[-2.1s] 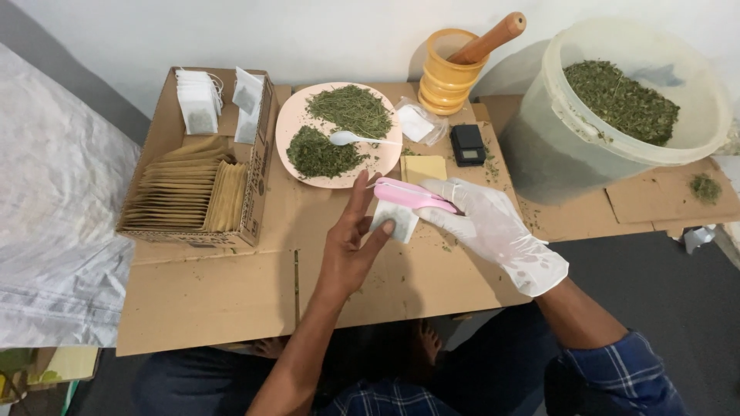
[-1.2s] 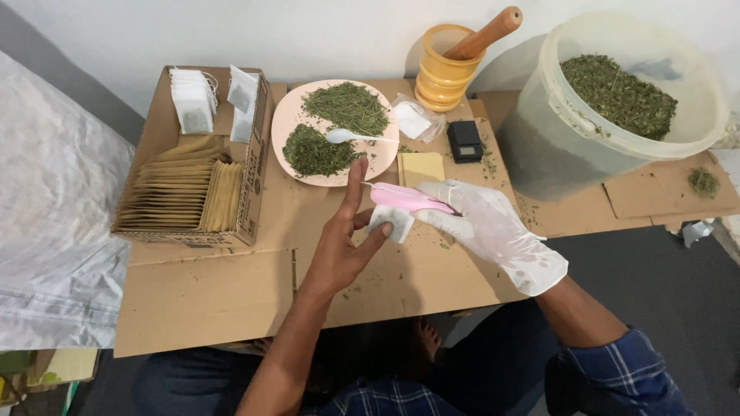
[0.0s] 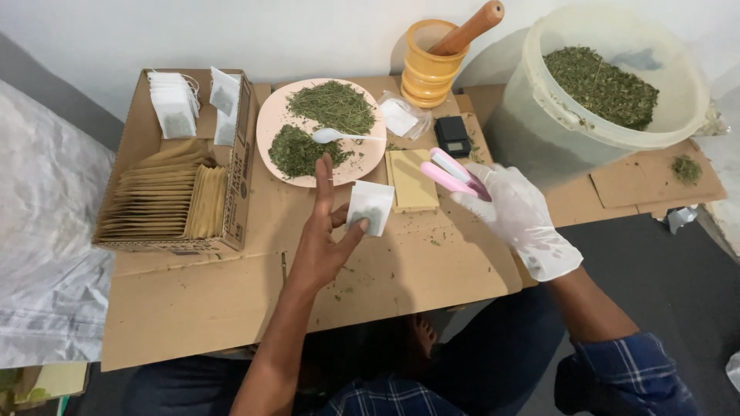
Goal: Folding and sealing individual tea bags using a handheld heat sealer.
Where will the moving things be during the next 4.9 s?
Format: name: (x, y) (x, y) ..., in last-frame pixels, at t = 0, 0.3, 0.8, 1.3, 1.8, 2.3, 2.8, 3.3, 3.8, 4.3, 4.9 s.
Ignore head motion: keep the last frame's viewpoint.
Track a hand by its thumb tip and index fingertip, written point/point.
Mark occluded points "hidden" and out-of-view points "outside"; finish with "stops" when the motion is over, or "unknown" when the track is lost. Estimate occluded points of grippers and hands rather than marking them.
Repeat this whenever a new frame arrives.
pink handheld heat sealer: (457, 179) (473, 180) (468, 185) (459, 184) (482, 196) stops
white filled tea bag: (370, 209) (365, 210) (359, 208) (354, 203) (346, 204) (344, 204) (344, 207) (321, 200) (353, 207) (372, 203) (379, 208)
kraft paper pouch: (413, 178) (413, 178) (413, 178) (413, 178) (413, 178) (415, 164) (406, 180) (339, 207) (324, 235) (407, 208) (434, 210)
left hand: (363, 220)/(318, 159) (360, 222)/(314, 162) (355, 220)/(310, 167) (352, 215)/(306, 165) (346, 215)/(302, 167) (342, 217)/(302, 168) (343, 218)/(303, 169) (315, 215)/(269, 168) (342, 221)/(313, 146) (365, 215)/(344, 140) (374, 223)/(364, 147)
right hand: (453, 200)/(463, 169) (471, 205)/(484, 178) (463, 207)/(480, 181) (450, 193)/(461, 170) (410, 208)/(411, 192) (411, 196)/(414, 192) (432, 186)/(435, 183) (407, 182)/(405, 172) (370, 210)/(360, 202) (388, 183)/(378, 157) (392, 204)/(376, 187)

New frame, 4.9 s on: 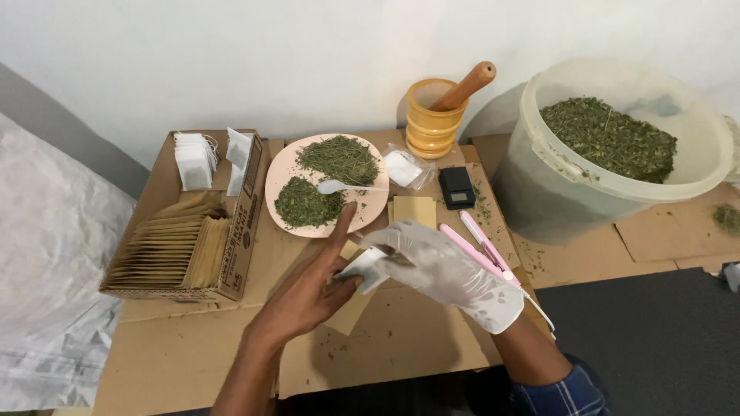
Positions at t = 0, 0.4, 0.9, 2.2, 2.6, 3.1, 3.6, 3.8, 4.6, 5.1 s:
white filled tea bag: (365, 268) (363, 256) (414, 217) hidden hidden hidden hidden hidden hidden hidden
kraft paper pouch: (348, 300) (357, 285) (336, 272) (364, 256) (368, 256) (380, 268) (393, 275) (392, 281) (381, 286) (379, 289)
left hand: (361, 283)/(348, 207) (356, 269)/(337, 194) (307, 251)/(266, 201) (386, 283)/(349, 223) (382, 274)/(367, 242) (384, 283)/(376, 250) (389, 295)/(404, 261) (386, 298)/(416, 255) (397, 323)/(406, 242) (389, 250)/(381, 245)
right hand: (379, 265)/(364, 246) (378, 249)/(371, 237) (413, 202)/(422, 187) (370, 250)/(378, 254) (366, 261)/(384, 263) (376, 251)/(381, 269) (398, 265)/(392, 260) (398, 266)/(386, 255) (436, 298)/(389, 260) (402, 261)/(379, 261)

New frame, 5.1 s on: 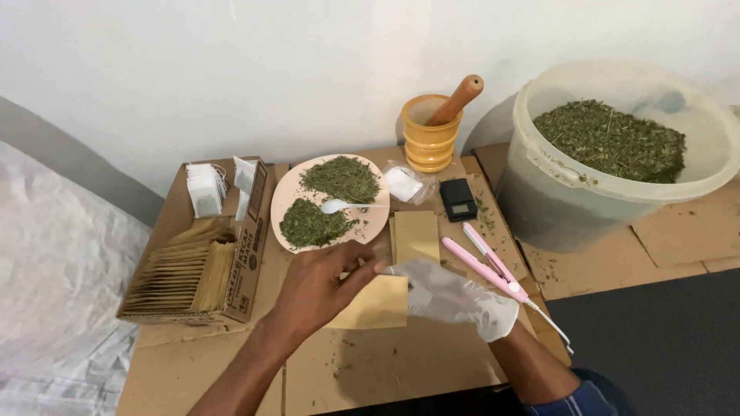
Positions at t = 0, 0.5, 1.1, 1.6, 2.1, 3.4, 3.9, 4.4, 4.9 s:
white filled tea bag: hidden hidden hidden hidden (380, 264) (346, 254) (344, 266) (347, 268) hidden
kraft paper pouch: (370, 303) (382, 292) (377, 291) (367, 283) (355, 281) (344, 279) (340, 283) (341, 283) (334, 283)
left hand: (377, 264)/(372, 259) (384, 323)/(386, 253) (382, 309)/(380, 261) (378, 303)/(366, 257) (380, 302)/(351, 253) (376, 294)/(332, 257) (370, 293)/(325, 260) (367, 291)/(323, 259) (363, 290)/(323, 262)
right hand: (397, 274)/(376, 276) (389, 292)/(373, 287) (378, 294)/(366, 283) (376, 284)/(367, 269) (390, 252)/(384, 241) (351, 269)/(347, 263) (351, 273)/(352, 259) (347, 278)/(348, 264) (337, 290)/(336, 271)

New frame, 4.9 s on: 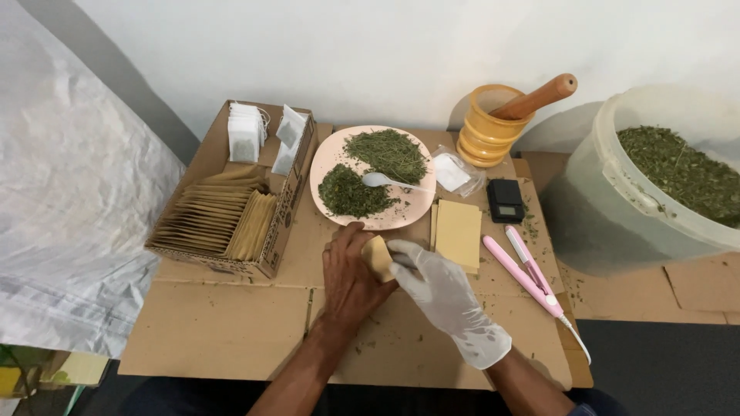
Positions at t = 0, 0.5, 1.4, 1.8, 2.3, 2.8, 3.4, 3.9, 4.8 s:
kraft paper pouch: (378, 259) (385, 260) (392, 267) (392, 268) (410, 266) (406, 279) (404, 267) (396, 248) (390, 288)
left hand: (401, 271)/(371, 234) (400, 271)/(381, 239) (395, 267)/(388, 252) (397, 271)/(389, 252) (394, 285)/(400, 252) (399, 297)/(409, 277) (395, 286)/(402, 267) (399, 269)/(401, 249) (387, 260)/(390, 255)
right hand: (384, 267)/(383, 247) (375, 276)/(380, 257) (360, 287)/(355, 273) (370, 286)/(365, 277) (426, 281)/(421, 267) (414, 286)/(417, 269) (428, 262)/(429, 242) (403, 244)/(407, 235) (401, 262)/(405, 252)

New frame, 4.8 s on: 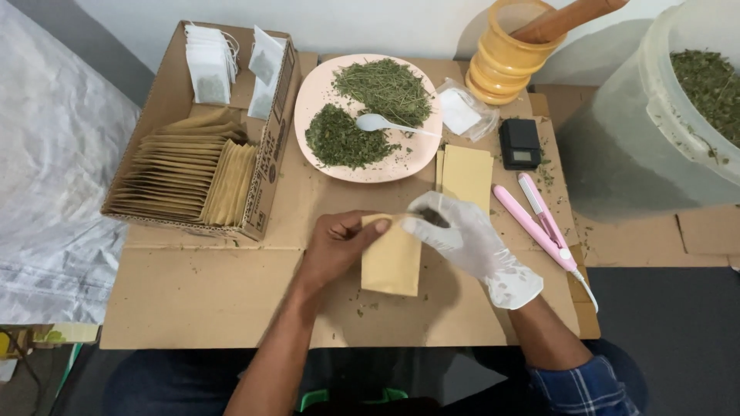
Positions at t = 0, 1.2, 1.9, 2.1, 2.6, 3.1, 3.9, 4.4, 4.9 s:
kraft paper pouch: (391, 254) (383, 256) (388, 261) (389, 261) (372, 260) (366, 250) stops
left hand: (388, 224)/(391, 217) (366, 219)/(367, 208) (367, 225)/(374, 218) (366, 227)/(375, 227) (377, 233)/(362, 239) (365, 217)/(366, 188) (362, 212)/(365, 191) (362, 215)/(369, 195) (363, 216)/(369, 198)
right hand: (403, 225)/(407, 212) (407, 223)/(399, 194) (412, 236)/(400, 230) (408, 236)/(398, 228) (391, 241)/(391, 230) (480, 159)/(514, 120) (426, 186)/(451, 154) (428, 180)/(457, 149) (427, 189)/(454, 157)

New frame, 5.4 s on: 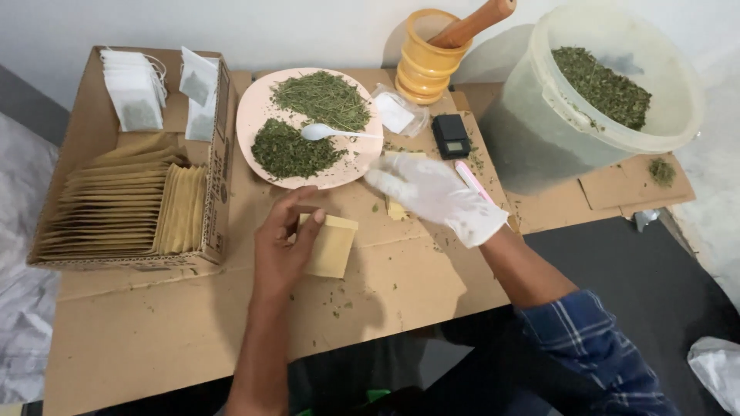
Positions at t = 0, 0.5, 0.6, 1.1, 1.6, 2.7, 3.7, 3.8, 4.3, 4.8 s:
kraft paper pouch: (331, 245) (331, 251) (329, 254) (334, 262) (339, 258) (338, 248) (339, 252) (343, 249) (349, 231) (355, 235)
left hand: (319, 214)/(312, 191) (314, 214)/(315, 204) (312, 212)/(316, 206) (321, 211)/(326, 217) (325, 219)/(328, 226) (326, 221)/(327, 216) (330, 222)/(333, 217) (334, 225)/(336, 216) (348, 233)/(348, 218) (355, 246)/(356, 230)
right hand: (363, 173)/(375, 161) (340, 222)/(345, 222) (343, 224)/(345, 217) (336, 228)/(340, 221) (343, 227)/(349, 219) (356, 223)/(357, 217) (362, 222)/(362, 220) (365, 217)/(365, 219) (358, 220)/(364, 190) (351, 205)/(354, 194)

